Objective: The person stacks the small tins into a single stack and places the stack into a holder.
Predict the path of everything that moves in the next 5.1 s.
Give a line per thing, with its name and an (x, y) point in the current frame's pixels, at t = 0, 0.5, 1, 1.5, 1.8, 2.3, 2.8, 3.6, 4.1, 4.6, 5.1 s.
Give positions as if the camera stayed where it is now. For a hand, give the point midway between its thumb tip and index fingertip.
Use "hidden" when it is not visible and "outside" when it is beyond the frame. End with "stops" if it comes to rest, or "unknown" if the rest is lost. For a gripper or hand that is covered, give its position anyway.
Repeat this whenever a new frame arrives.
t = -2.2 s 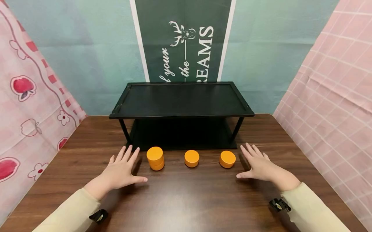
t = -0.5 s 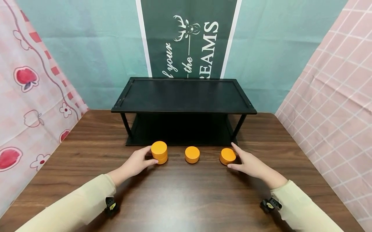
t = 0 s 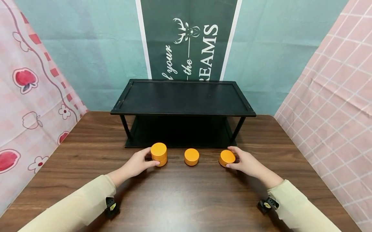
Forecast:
small round orange tin: (227, 159) (228, 153) (228, 151) (228, 146) (228, 143) (222, 142) (213, 142) (196, 141) (187, 143) (174, 143) (166, 144)
right hand: (232, 158) (233, 154) (233, 151) (232, 146) (233, 143) (227, 142) (217, 142) (200, 142) (191, 143) (178, 143) (170, 144)

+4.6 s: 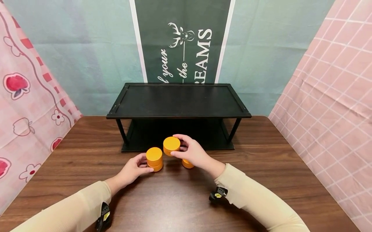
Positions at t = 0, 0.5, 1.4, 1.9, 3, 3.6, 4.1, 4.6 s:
small round orange tin: (171, 146) (163, 147) (153, 149) (154, 149) (154, 150) (154, 149) hidden hidden
right hand: (176, 145) (167, 147) (157, 149) (156, 150) (186, 149) (195, 159) (195, 161) (192, 161)

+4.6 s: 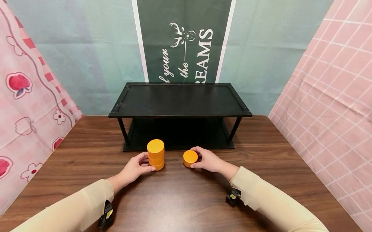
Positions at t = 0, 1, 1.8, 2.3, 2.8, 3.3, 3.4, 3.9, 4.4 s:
small round orange tin: (190, 159) (193, 149) (194, 144) (192, 138) (190, 135) (184, 137) (183, 136) (175, 136) (168, 137)
right hand: (193, 160) (196, 151) (197, 143) (196, 139) (193, 135) (187, 136) (185, 136) (177, 136) (169, 136)

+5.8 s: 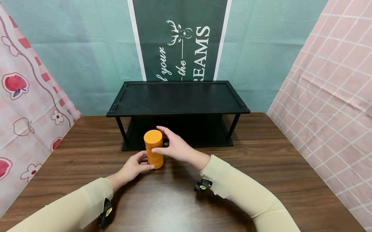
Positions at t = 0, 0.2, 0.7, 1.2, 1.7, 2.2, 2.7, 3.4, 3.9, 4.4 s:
stacked pair of orange tins: (155, 160) (155, 160) (156, 160) (156, 160) (159, 159) (164, 159) (170, 159) (178, 158) (184, 157) (188, 156)
small round orange tin: (154, 151) (154, 151) (154, 151) (156, 151) (159, 150) (164, 149) (170, 149) (179, 148) (186, 147) (189, 146)
small round orange tin: (153, 139) (153, 139) (153, 138) (155, 138) (158, 137) (163, 136) (170, 136) (179, 136) (187, 134) (190, 134)
left hand: (156, 161) (156, 161) (155, 161) (156, 161) (160, 160) (165, 159) (170, 159) (179, 158) (185, 157) (189, 157)
right hand: (158, 139) (160, 148) (159, 161) (159, 161) (163, 161) (167, 160) (173, 160) (182, 160) (188, 159) (192, 159)

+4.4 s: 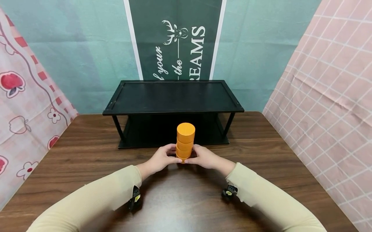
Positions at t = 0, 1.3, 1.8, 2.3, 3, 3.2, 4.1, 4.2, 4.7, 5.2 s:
stacked pair of orange tins: (184, 154) (184, 150) (184, 146) (184, 139) (184, 128) (184, 124) (185, 107) (185, 105) (184, 100) (180, 98)
small round orange tin: (185, 144) (184, 140) (185, 135) (185, 126) (185, 114) (186, 110) (187, 91) (186, 88) (185, 85) (181, 84)
small round orange tin: (186, 132) (185, 127) (185, 121) (185, 113) (185, 98) (186, 93) (188, 72) (188, 70) (187, 69) (181, 68)
left hand: (185, 154) (184, 151) (185, 147) (184, 140) (185, 129) (186, 126) (185, 108) (185, 106) (185, 101) (182, 99)
right hand: (187, 157) (188, 152) (189, 148) (188, 142) (189, 131) (189, 127) (190, 110) (190, 107) (188, 103) (186, 100)

